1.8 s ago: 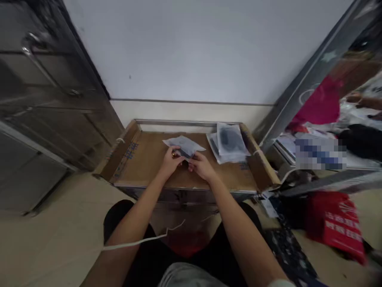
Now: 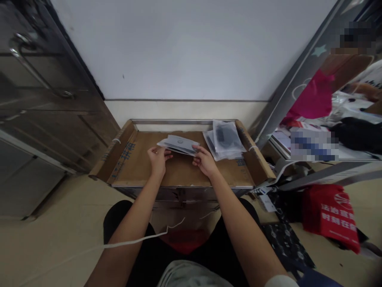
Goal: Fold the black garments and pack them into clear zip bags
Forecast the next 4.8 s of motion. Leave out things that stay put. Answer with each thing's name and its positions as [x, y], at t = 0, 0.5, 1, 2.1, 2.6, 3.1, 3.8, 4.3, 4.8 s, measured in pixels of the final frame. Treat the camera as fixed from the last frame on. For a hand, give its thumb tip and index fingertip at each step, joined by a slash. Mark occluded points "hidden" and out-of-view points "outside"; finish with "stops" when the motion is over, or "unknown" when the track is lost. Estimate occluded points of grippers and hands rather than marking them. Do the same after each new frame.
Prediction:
frosted clear zip bag: [180, 144] [181, 143] [181, 145] [180, 144] [181, 147] [185, 146] [194, 148] [168, 147] [167, 143]
black garment: hidden hidden [179, 152] [180, 153] [178, 162] [179, 157] [180, 150] [187, 152] [197, 152]
left hand: [164, 146]/[157, 148] [174, 144]/[170, 148] unknown
right hand: [195, 155]/[194, 146] [193, 155]/[192, 148] [192, 158]/[190, 148] [193, 152]/[195, 143] [196, 148]/[195, 143] [201, 147]/[199, 141] [196, 147]/[193, 142] [191, 153]/[196, 142] [200, 153]/[199, 145]

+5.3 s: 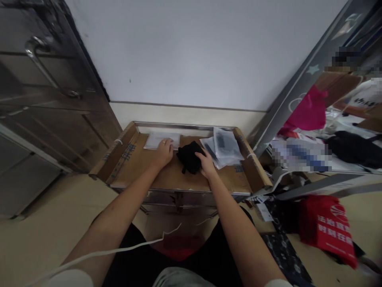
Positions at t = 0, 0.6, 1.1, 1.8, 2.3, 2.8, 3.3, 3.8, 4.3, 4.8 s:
black garment: [190, 157] [190, 162] [180, 159] [181, 160] [172, 163] [172, 149] [178, 172] [179, 174] [177, 172] [184, 158]
left hand: [172, 147]/[176, 141] [180, 159]/[183, 155] [168, 151]/[162, 142] [165, 150]/[169, 148] [150, 154]/[151, 156] [144, 144]/[146, 142] [157, 166]/[161, 163] [175, 175]/[176, 165] [180, 139]/[181, 141] [161, 120]/[158, 126]
right hand: [195, 153]/[195, 148] [195, 154]/[194, 147] [198, 162]/[193, 150] [195, 159]/[195, 150] [197, 164]/[193, 152] [212, 154]/[209, 153] [206, 179]/[199, 174] [205, 157]/[198, 150] [189, 149]/[192, 132] [207, 152]/[205, 153]

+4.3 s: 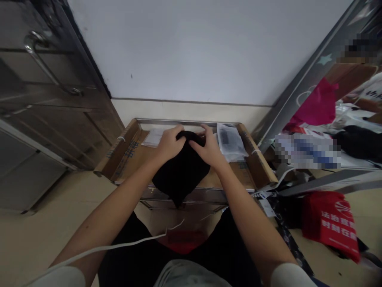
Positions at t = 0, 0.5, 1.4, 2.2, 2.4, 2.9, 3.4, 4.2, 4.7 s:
black garment: [181, 169] [192, 155] [177, 167] [175, 165] [179, 167] [168, 150] [177, 169] [180, 166] [177, 165]
left hand: [184, 135]/[185, 137] [165, 116]/[161, 122] [155, 160]/[159, 154] [147, 149]/[147, 140] [151, 155]/[150, 156] [134, 126]/[134, 132] [153, 141]/[153, 139] [154, 159]/[154, 152] [166, 139]/[164, 139]
right hand: [193, 145]/[196, 128] [211, 148]/[209, 149] [202, 163]/[197, 156] [209, 145]/[211, 139] [216, 138]/[214, 130] [234, 124]/[232, 122] [207, 140]/[205, 135] [190, 153]/[197, 146] [191, 157]/[200, 146]

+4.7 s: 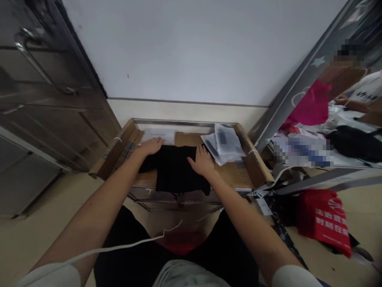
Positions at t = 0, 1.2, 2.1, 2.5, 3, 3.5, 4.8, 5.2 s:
frosted clear zip bag: [228, 140] [225, 135] [221, 123] [199, 133] [187, 145] [179, 148] stops
black garment: [227, 140] [225, 136] [218, 123] [197, 134] [185, 146] [178, 148] [181, 151] [181, 150]
stack of frosted zip bags with round logo: [212, 147] [212, 147] [216, 150] [219, 148] [224, 145] stops
left hand: [164, 139]/[161, 139] [172, 157]/[176, 154] [212, 160]/[211, 153] unknown
right hand: [189, 157]/[198, 146] [236, 146]/[234, 143] [246, 134]/[242, 133] [218, 142]/[216, 145] [197, 152]/[193, 152] [196, 155]/[198, 152] [199, 163]/[199, 150] [194, 161]/[193, 154]

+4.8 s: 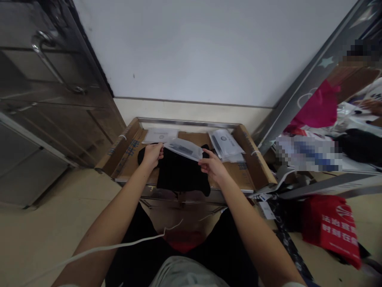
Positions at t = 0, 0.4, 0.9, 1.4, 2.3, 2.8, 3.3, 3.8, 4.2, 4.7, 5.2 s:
frosted clear zip bag: [184, 149] [183, 149] [185, 148] [186, 147] [183, 149] [184, 150] [182, 145] [186, 150] [189, 150] [205, 134] [185, 147]
black garment: [183, 150] [183, 149] [185, 150] [183, 151] [181, 152] [182, 152] [187, 155] [183, 159] [189, 165] [191, 163] [187, 166]
left hand: [164, 146]/[162, 147] [176, 152]/[168, 150] [182, 156]/[179, 154] [180, 156]/[177, 154] [183, 188]/[190, 193] [182, 207]/[182, 210] [185, 155]/[191, 150] [186, 156]/[187, 153] [187, 164]/[190, 158] [192, 182]/[193, 174] [171, 127]/[171, 125]
right hand: [200, 162]/[201, 150] [195, 160]/[195, 153] [194, 159]/[195, 156] [182, 156]/[180, 153] [184, 155]/[182, 158] [188, 155]/[185, 156] [191, 146]/[186, 148] [198, 150]/[199, 151] [204, 145]/[203, 145] [223, 129]/[221, 130] [204, 134]/[203, 137]

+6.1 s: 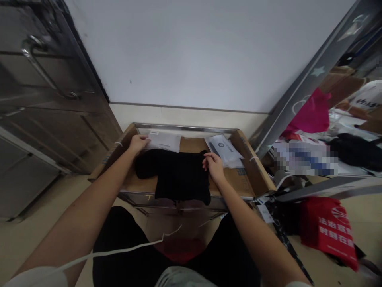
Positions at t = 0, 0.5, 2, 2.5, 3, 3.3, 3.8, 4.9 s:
black garment: [187, 173] [187, 173] [194, 166] [189, 166] [195, 164] [191, 151] [201, 153] [182, 165]
left hand: [150, 141]/[149, 139] [148, 141]/[146, 139] [174, 154]/[173, 161] [175, 171]/[168, 152] [188, 151]/[188, 153] [171, 134]/[174, 136] [174, 153]/[175, 153] [170, 155]/[168, 151]
right hand: [206, 157]/[204, 155] [205, 160]/[202, 159] [209, 155]/[209, 153] [202, 167]/[204, 148] [208, 158]/[204, 152] [216, 146]/[215, 142] [212, 130]/[211, 136] [194, 161]/[189, 162]

